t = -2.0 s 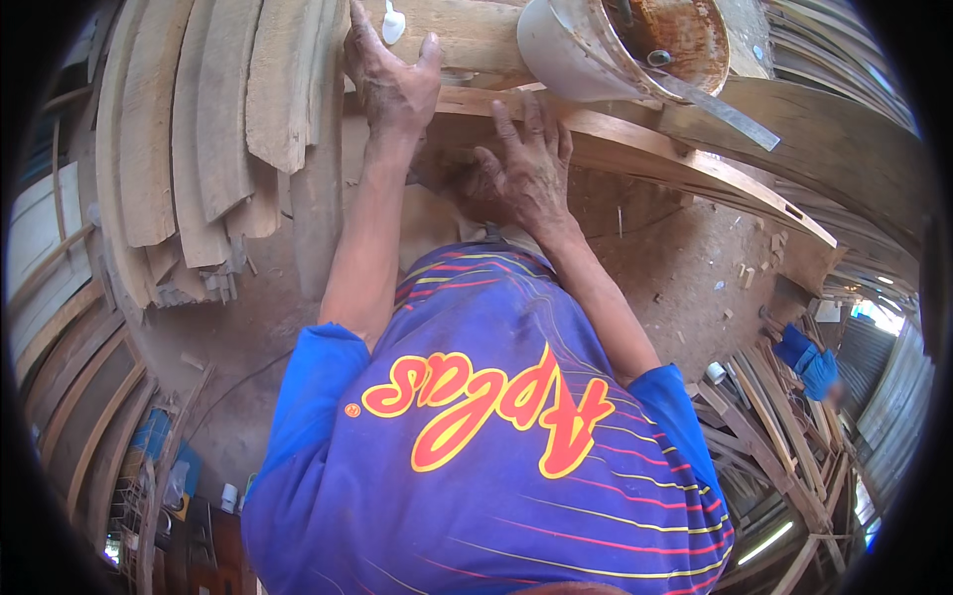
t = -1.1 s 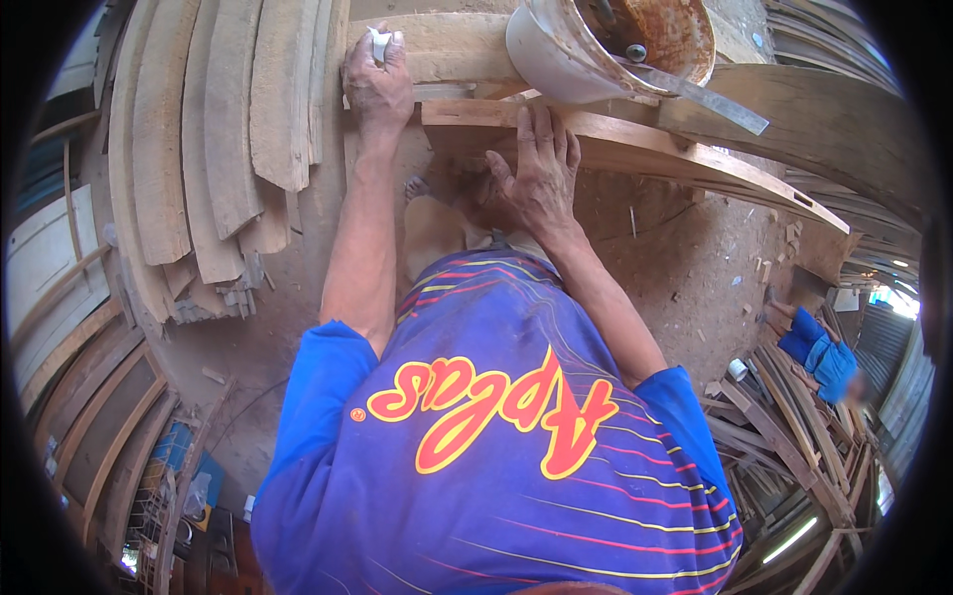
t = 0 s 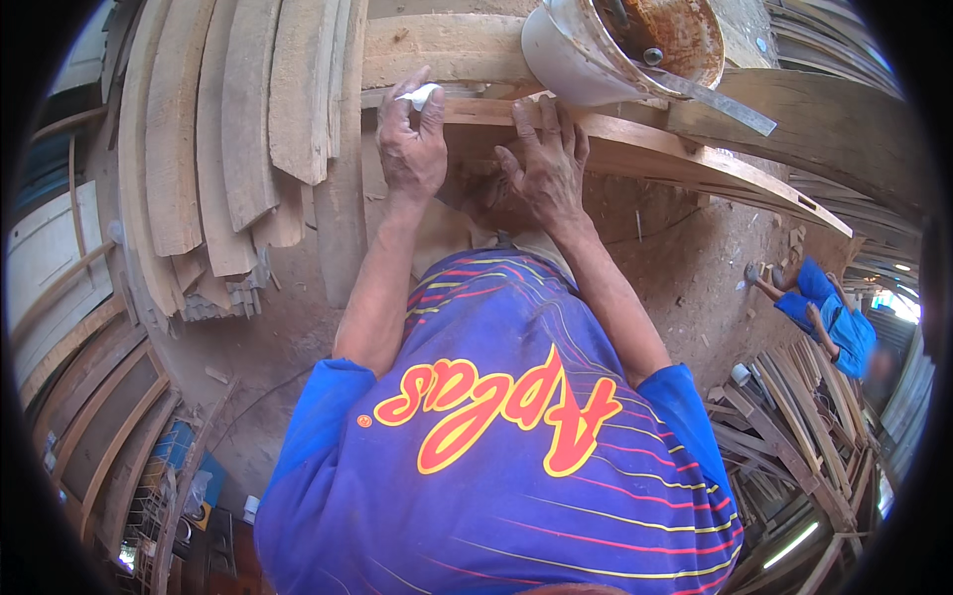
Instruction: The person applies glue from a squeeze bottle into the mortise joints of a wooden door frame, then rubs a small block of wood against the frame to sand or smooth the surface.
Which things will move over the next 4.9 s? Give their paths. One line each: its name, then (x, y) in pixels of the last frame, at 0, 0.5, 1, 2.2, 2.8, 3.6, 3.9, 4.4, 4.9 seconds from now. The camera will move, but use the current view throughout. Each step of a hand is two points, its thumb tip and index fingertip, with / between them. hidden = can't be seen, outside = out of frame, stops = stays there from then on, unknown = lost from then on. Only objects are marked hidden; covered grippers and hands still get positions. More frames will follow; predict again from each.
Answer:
small white glue squeeze bottle: (421, 97) (492, 139) (569, 161) (577, 145) (576, 140) (558, 139) (547, 135) (548, 135) (555, 135)
left hand: (439, 92)/(426, 76) (507, 142)/(507, 122) (537, 172)/(528, 144) (452, 118)/(439, 108) stops
right hand: (504, 151)/(519, 108) (504, 180)/(512, 140) (576, 176)/(573, 161) (582, 148)/(592, 155) (582, 147)/(590, 144) (565, 141)/(573, 140) (553, 139)/(561, 133) (554, 138)/(563, 133) (562, 139)/(570, 136)

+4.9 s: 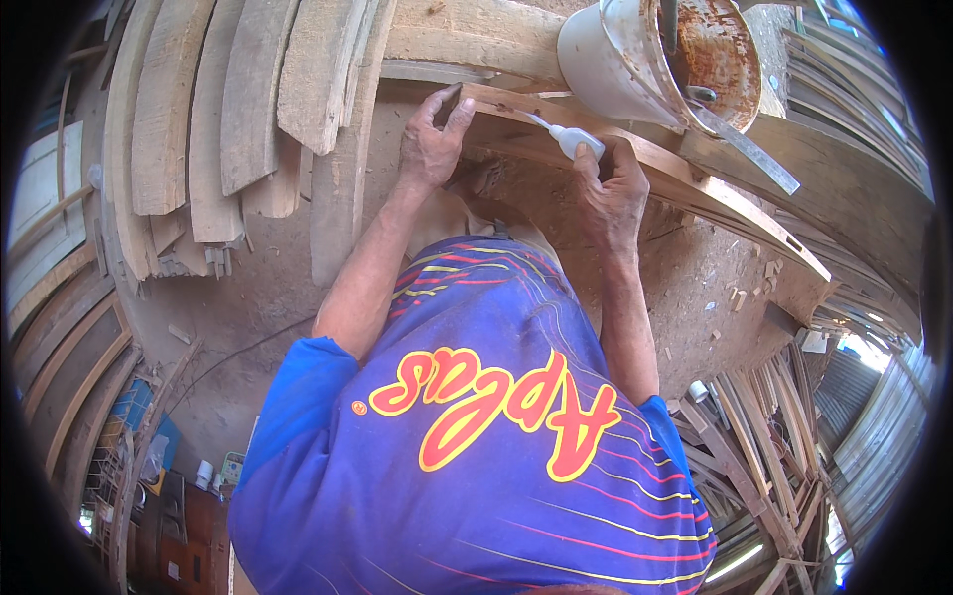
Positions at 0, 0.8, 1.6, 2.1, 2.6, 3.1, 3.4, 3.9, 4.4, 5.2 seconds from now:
small white glue squeeze bottle: (575, 141) (584, 144) (561, 130) (541, 122) (542, 121) (554, 125) (552, 127) (552, 128) (556, 128) (566, 131)
right hand: (583, 147)/(589, 145) (591, 149)/(598, 146) (568, 136)/(574, 132) (545, 128)/(554, 125) (547, 124)/(554, 120) (555, 127)/(563, 124) (556, 130)/(564, 126) (554, 130)/(563, 128) (560, 132)/(568, 128) (571, 135)/(578, 133)

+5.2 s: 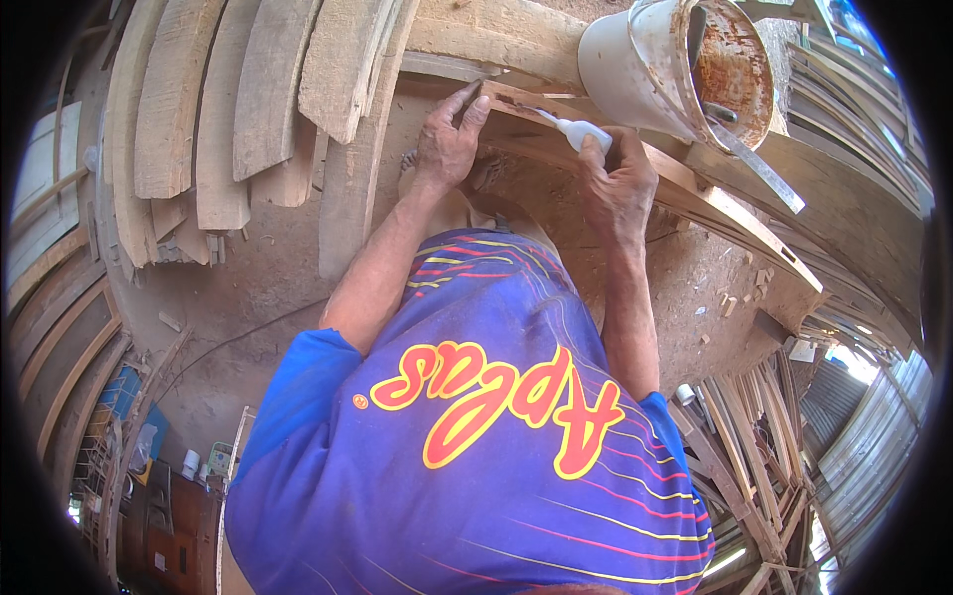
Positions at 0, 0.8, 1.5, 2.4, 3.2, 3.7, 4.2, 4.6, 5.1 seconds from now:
small white glue squeeze bottle: (582, 135) (579, 130) (597, 146) (536, 184) (465, 63) (560, 226) (627, 210) (647, 155) (631, 231)
wooden door frame with mortises: (672, 174) (670, 175) (666, 187) (654, 166) (654, 166) (654, 166) (654, 166) (654, 166) (650, 218)
left hand: (488, 99)/(479, 84) (488, 100)/(476, 85) (480, 107)/(472, 95) (538, 193)/(535, 173) (481, 79)/(476, 68) (549, 236)/(559, 221) (625, 216)/(638, 202) (642, 169)/(653, 151) (630, 238)/(640, 219)
right hand: (588, 139)/(594, 138) (586, 134)/(590, 133) (607, 150)/(604, 149) (557, 191)/(541, 185) (576, 190)/(584, 167) (561, 241)/(569, 219) (629, 280)/(642, 261) (633, 293)/(636, 275) (655, 270)/(676, 255)

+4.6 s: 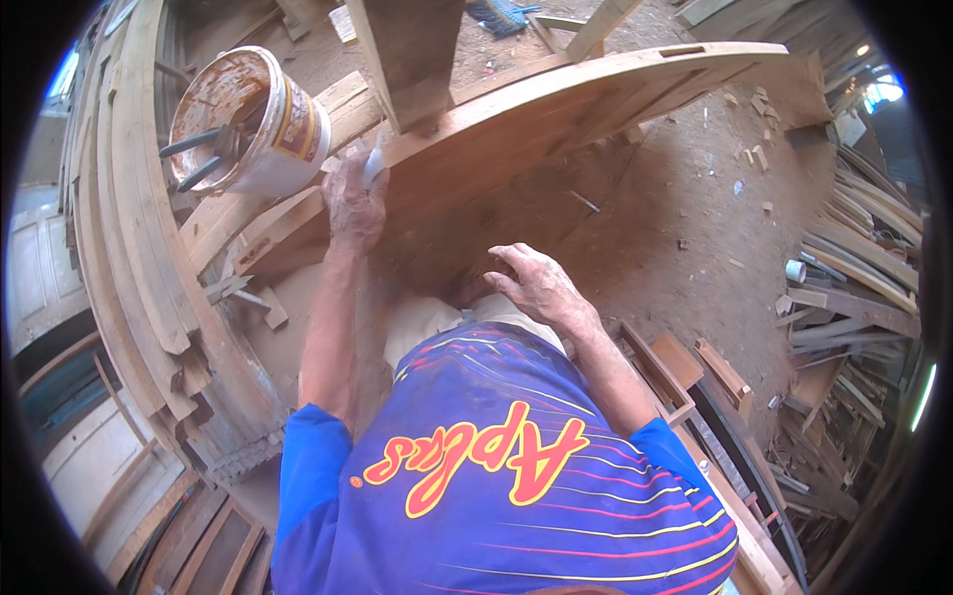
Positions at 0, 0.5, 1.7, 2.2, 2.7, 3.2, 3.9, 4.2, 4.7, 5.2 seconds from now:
small white glue squeeze bottle: (374, 165) (414, 234) (390, 225) (395, 224) (395, 217) (389, 225) (371, 225) stops
wooden door frame with mortises: (484, 119) (509, 180) (501, 176) (522, 164) (525, 164) (520, 171) (498, 176) (492, 179) (488, 180) (518, 162)
left hand: (386, 176)/(373, 157) (423, 239)/(409, 218) (396, 237)/(376, 218) (399, 230)/(386, 217) (401, 228)/(386, 212) (398, 238)/(381, 222) (382, 232)/(369, 213) stops
right hand: (491, 277)/(494, 254) (499, 234)/(513, 197) (225, 108)/(222, 115) (257, 123)/(261, 125) (248, 127)/(249, 115) (235, 129)/(222, 119) (480, 182)/(479, 174) (484, 177)/(481, 166) (481, 178)/(482, 166) (460, 217)/(477, 170)

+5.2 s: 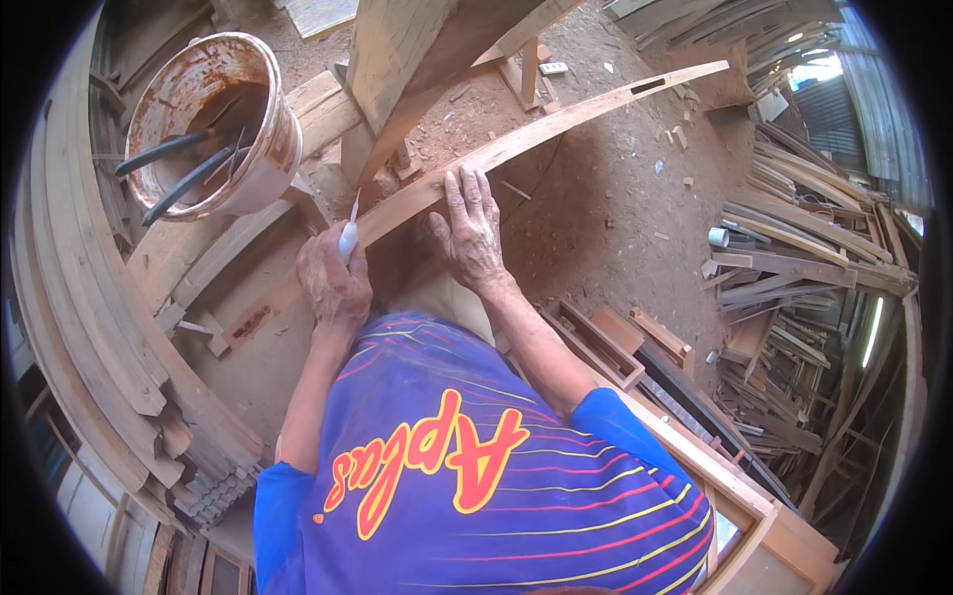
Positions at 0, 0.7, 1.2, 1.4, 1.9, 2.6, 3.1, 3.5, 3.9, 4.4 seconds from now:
wooden door frame with mortises: (474, 164) (448, 181) stops

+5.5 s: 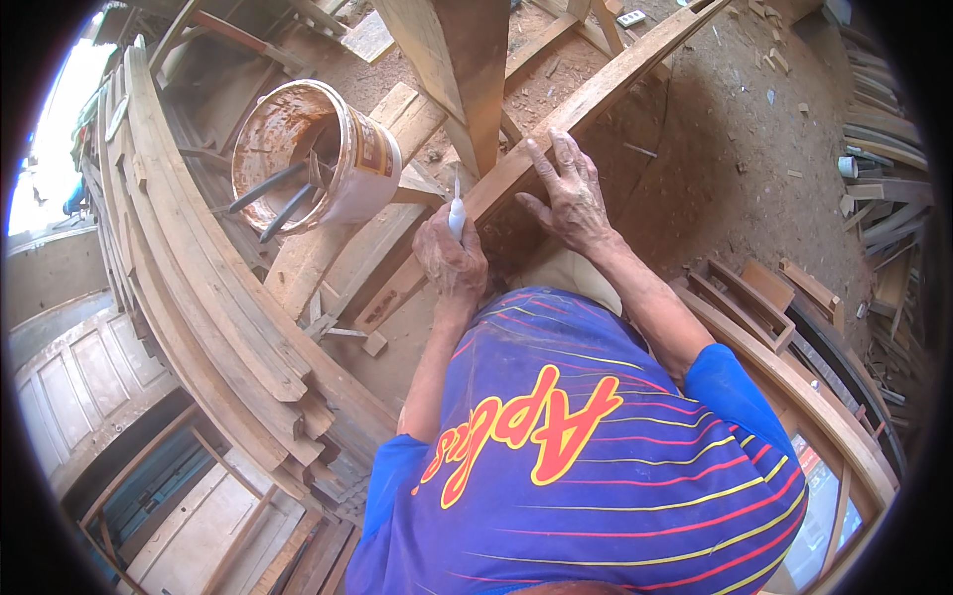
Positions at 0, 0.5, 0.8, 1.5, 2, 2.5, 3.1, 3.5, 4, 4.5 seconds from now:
small white glue squeeze bottle: (457, 216) (466, 215) (469, 214) (467, 212) (466, 209) (449, 236) (453, 240) (510, 222) (596, 166) (610, 174)
wooden door frame with mortises: (539, 141) (544, 139) (552, 138) (565, 126) (566, 127) (552, 132) (542, 144) (543, 143) (542, 143) (563, 129)
left hand: (469, 221)/(451, 206) (473, 224)/(454, 209) (478, 223)/(459, 208) (477, 219)/(460, 209) (473, 217)/(456, 206) (460, 234)/(448, 219) (468, 240)/(444, 218) (475, 238)/(440, 210) (503, 206)/(483, 165) (510, 203)/(490, 168)

